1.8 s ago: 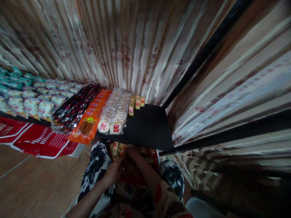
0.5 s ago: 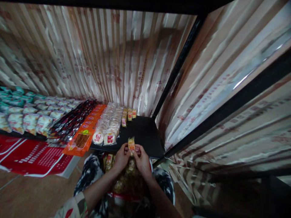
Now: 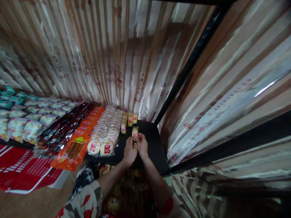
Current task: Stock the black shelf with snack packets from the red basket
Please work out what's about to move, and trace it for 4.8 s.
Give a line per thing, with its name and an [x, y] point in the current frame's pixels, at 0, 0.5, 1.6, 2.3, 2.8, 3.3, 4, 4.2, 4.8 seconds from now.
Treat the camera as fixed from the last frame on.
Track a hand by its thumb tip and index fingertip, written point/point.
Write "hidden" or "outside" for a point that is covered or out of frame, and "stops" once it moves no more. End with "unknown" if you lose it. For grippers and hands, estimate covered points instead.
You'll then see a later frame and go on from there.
small yellow snack packet: [135, 133] [131, 125] [129, 124] stops
small yellow snack packet: hidden hidden hidden hidden hidden hidden [118, 179] [121, 181] [132, 152]
left hand: [134, 144]/[135, 138] [133, 132]/[133, 128] [132, 135]/[133, 132] [133, 181]/[138, 179] [114, 179]/[116, 174] [115, 173]/[115, 170] [115, 185]/[116, 175] [114, 185]/[117, 176] [127, 154]/[126, 145]
right hand: [136, 137]/[137, 134] [133, 129]/[134, 127] [133, 135]/[132, 129] [135, 177]/[128, 169] [122, 177]/[119, 169] [118, 167]/[115, 164] [123, 183]/[121, 178] [125, 186]/[121, 182] [135, 154]/[134, 150]

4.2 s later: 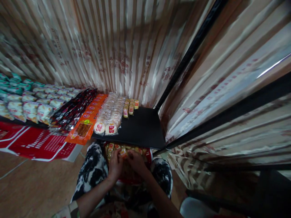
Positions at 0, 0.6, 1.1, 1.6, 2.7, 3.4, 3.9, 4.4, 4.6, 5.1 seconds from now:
small yellow snack packet: [124, 154] [134, 132] [140, 113] [138, 106] stops
left hand: [119, 156]/[121, 150] [130, 133]/[129, 125] [138, 117]/[139, 115] [138, 110]/[138, 109] [138, 116]/[139, 115] [127, 152]/[131, 151] [117, 159]/[118, 156] [117, 157]/[118, 153] [116, 153]/[118, 150] [116, 157]/[118, 153]
right hand: [128, 157]/[125, 154] [137, 133]/[136, 130] [141, 116]/[141, 115] [140, 108]/[140, 107] [140, 113]/[142, 110] [132, 141]/[128, 137] [124, 158]/[120, 157] [120, 156]/[121, 151] [121, 155]/[122, 151] [122, 157]/[122, 152]

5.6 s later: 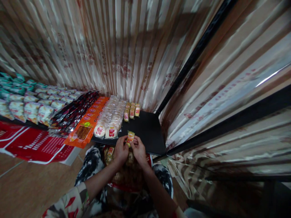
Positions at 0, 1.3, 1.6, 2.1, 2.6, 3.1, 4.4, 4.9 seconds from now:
small yellow snack packet: [130, 139] [132, 116] stops
small yellow snack packet: hidden hidden hidden hidden hidden [120, 170] [129, 151] [137, 132]
left hand: [125, 145]/[128, 137] [132, 121]/[133, 118] [132, 121]/[133, 119] [129, 130]/[132, 129] [116, 177]/[119, 174] [119, 173]/[121, 165] [130, 149]/[126, 154] [136, 133]/[135, 133]
right hand: [131, 142]/[132, 138] [134, 119]/[136, 114] [134, 121]/[134, 115] [135, 126]/[135, 121] [122, 167]/[119, 167] [123, 173]/[121, 166] [132, 155]/[130, 146] [137, 137]/[138, 132]

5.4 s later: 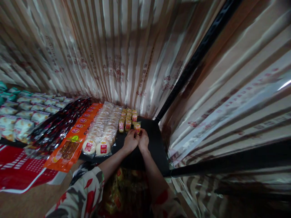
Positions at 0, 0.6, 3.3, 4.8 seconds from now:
small yellow snack packet: [137, 127] [136, 121] [133, 121] [133, 121]
small yellow snack packet: hidden hidden [107, 174] [135, 131]
right hand: [138, 133]/[139, 130] [137, 129]/[137, 124] [113, 182]/[113, 173] [135, 136]/[136, 130]

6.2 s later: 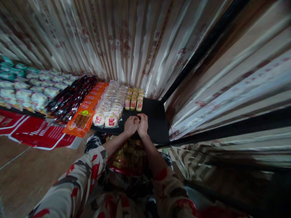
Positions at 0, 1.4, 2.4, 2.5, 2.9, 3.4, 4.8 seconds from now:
small yellow snack packet: hidden [124, 151] [129, 115] [129, 114] [127, 109] stops
left hand: [136, 120]/[139, 119] [121, 153]/[122, 146] [127, 128]/[129, 121] [128, 125]/[129, 118] [129, 118]/[129, 113] [129, 118]/[129, 112] [130, 151]/[133, 148]
right hand: [139, 119]/[137, 115] [128, 154]/[127, 147] [131, 120]/[132, 115] [131, 117]/[132, 113] [130, 113]/[130, 111] [130, 114]/[129, 109] [134, 150]/[133, 144]

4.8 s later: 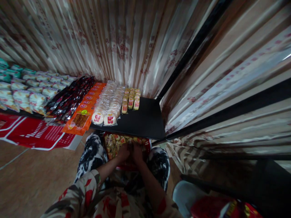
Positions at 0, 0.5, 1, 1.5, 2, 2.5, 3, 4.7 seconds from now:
small yellow snack packet: hidden [127, 145] [127, 143] [129, 147] [131, 137] [133, 113] [132, 108] [131, 108]
left hand: [129, 148]/[131, 145] [127, 147]/[127, 144] [122, 143]/[123, 146] [122, 145]/[123, 150] [126, 133]/[126, 138] [129, 117]/[131, 116] [131, 113]/[133, 111] [122, 149]/[125, 146]
right hand: [133, 147]/[131, 141] [134, 147]/[129, 142] [136, 149]/[133, 142] [129, 156]/[129, 148] [130, 144]/[130, 137] [132, 116]/[134, 113] [134, 112]/[134, 107] unknown

